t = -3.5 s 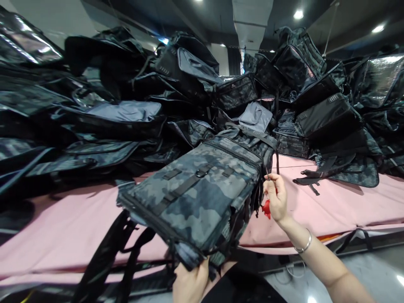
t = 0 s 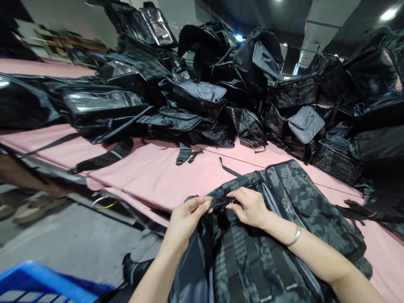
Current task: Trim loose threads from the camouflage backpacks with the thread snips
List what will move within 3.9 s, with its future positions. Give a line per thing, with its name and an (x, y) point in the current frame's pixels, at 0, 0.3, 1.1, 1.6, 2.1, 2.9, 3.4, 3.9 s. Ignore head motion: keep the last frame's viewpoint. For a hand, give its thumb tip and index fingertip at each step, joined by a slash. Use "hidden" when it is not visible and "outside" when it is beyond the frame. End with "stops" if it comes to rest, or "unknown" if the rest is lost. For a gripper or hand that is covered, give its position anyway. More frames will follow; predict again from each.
thread snips with red handle: (232, 203) (232, 201) (233, 198) (232, 200) (231, 200) (241, 192) (230, 201) (230, 202)
right hand: (227, 206)/(227, 199) (228, 206)/(228, 200) (230, 203)/(231, 197) (230, 204)/(229, 198) (228, 205)/(229, 201) (236, 193)/(235, 190) (229, 204)/(227, 199) (228, 205)/(227, 200)

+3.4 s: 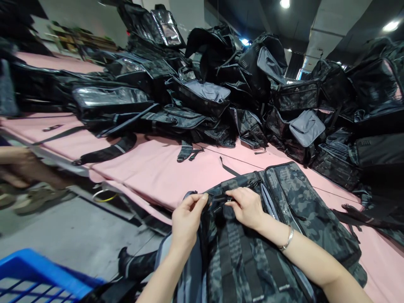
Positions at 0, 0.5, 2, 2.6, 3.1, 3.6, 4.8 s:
thread snips with red handle: (229, 199) (228, 199) (248, 187) (246, 187) (247, 186) (249, 186) (238, 197)
left hand: (209, 196)/(208, 201) (211, 198)/(210, 202) (225, 187)/(221, 195) (224, 187)/(222, 192) (210, 183)/(212, 188) (223, 190)/(222, 190) (226, 192)/(223, 194)
right hand: (227, 202)/(225, 197) (226, 202)/(226, 197) (241, 185)/(242, 183) (240, 185)/(241, 184) (242, 185)/(242, 183) (243, 184)/(243, 183) (233, 196)/(235, 196)

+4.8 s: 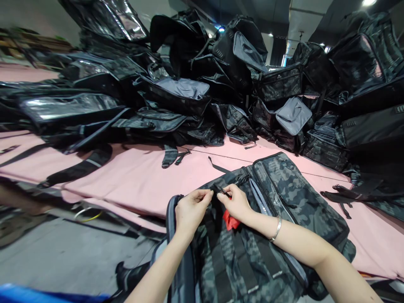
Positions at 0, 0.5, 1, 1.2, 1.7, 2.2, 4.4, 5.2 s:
camouflage backpack: (258, 236) (258, 236) (258, 236) (257, 236) (257, 237) (258, 233) (239, 227) (237, 209)
thread snips with red handle: (225, 196) (225, 195) (225, 195) (225, 195) (226, 192) (231, 186) (274, 260) (252, 289)
left hand: (211, 193)/(210, 195) (211, 193)/(210, 195) (212, 193)/(211, 195) (212, 193)/(212, 195) (214, 193)/(214, 194) (194, 189)/(200, 187) (247, 292)/(245, 284) (211, 284)/(204, 290)
right hand: (220, 196)/(222, 195) (221, 197)/(222, 193) (221, 197)/(223, 193) (221, 197)/(223, 192) (221, 193)/(223, 189) (227, 185)/(228, 185) (262, 259)/(263, 246) (246, 294)/(243, 276)

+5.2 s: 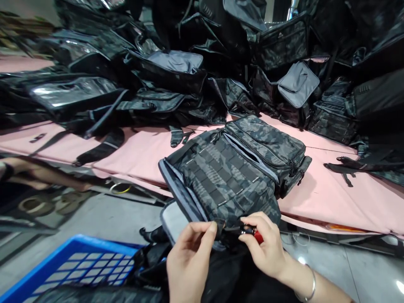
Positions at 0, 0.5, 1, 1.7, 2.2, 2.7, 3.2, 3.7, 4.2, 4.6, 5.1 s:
thread snips with red handle: (249, 231) (247, 229) (254, 229) (252, 231) (250, 245) (253, 238) (260, 226) (256, 246) (257, 244) (262, 233) (267, 203)
left hand: (215, 227)/(210, 232) (219, 230)/(214, 234) (222, 239)/(222, 239) (228, 249)/(234, 251) (220, 254)/(223, 259) (226, 253)/(231, 257) (222, 252)/(228, 258) (222, 255)/(227, 261) (222, 254)/(227, 259) (225, 247)/(230, 249) (241, 204)/(239, 209)
right hand: (244, 235)/(241, 223) (247, 232)/(242, 228) (247, 231)/(244, 224) (241, 239)/(247, 246) (249, 244)/(238, 253) (232, 251)/(235, 253) (250, 228)/(248, 233) (249, 255)/(245, 252) (249, 249)/(245, 250) (255, 235)/(252, 234) (264, 206)/(262, 196)

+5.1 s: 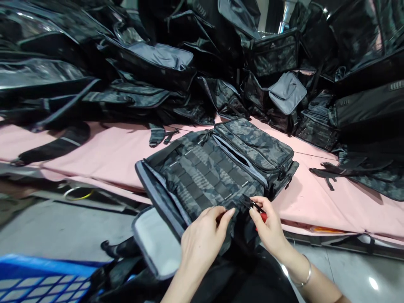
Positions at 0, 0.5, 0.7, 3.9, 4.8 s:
camouflage backpack: (216, 175) (213, 173) (213, 172) (206, 167) (204, 170)
thread snips with red handle: (256, 208) (247, 207) (246, 207) (239, 214) (257, 201)
left hand: (229, 210)/(226, 215) (227, 208)/(224, 209) (227, 204)/(220, 202) unknown
right hand: (253, 211)/(251, 201) (247, 212)/(244, 203) (247, 212)/(244, 204) (235, 217)/(233, 215) (253, 198)/(247, 197)

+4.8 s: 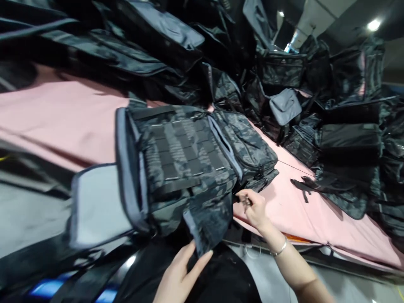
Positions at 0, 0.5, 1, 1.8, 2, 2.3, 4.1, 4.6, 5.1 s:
camouflage backpack: (197, 160) (196, 153) (181, 152) (183, 152) (185, 151) (186, 151) (190, 148) (173, 156) (160, 163)
thread snips with red handle: (247, 202) (274, 201) (239, 239) (253, 225) (257, 219) (254, 218) hidden hidden (242, 245)
right hand: (243, 198)/(237, 197) (276, 205)/(271, 192) (236, 238)/(227, 222) (243, 234)/(248, 214) (255, 222)/(253, 210) (258, 219)/(254, 209) unknown

